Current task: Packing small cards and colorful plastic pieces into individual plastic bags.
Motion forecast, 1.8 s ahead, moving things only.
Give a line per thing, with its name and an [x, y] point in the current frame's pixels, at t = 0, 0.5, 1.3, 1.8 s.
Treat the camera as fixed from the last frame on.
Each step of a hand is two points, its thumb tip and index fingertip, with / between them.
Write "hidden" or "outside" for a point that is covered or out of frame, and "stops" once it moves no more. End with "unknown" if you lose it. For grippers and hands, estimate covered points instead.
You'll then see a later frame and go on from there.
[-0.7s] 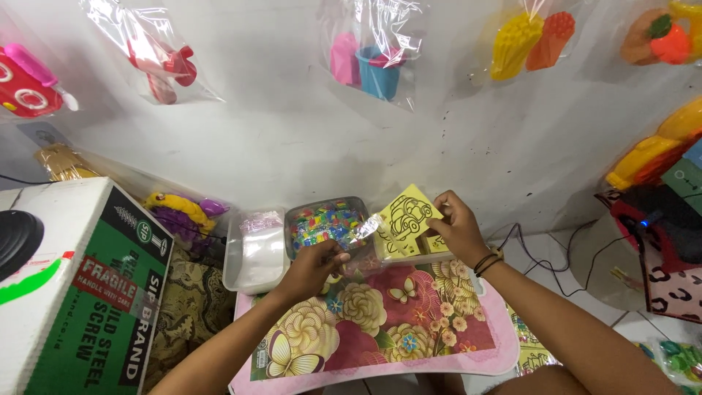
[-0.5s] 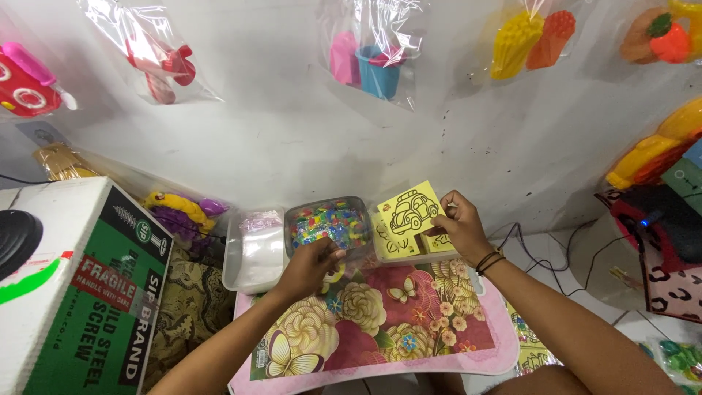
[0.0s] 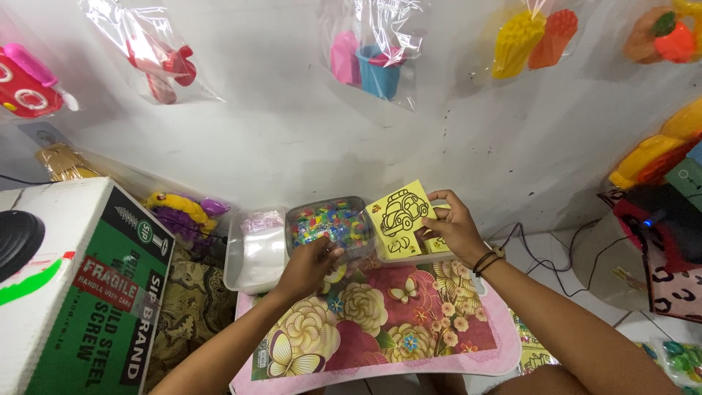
yellow card with car drawing: [401, 215] [393, 222] [370, 243] [368, 249]
small clear plastic bag: [352, 255] [349, 255] [343, 270] [341, 275]
right hand: [425, 220]/[427, 199] [418, 227]/[421, 207] [401, 237]/[394, 218] [403, 239]/[389, 224]

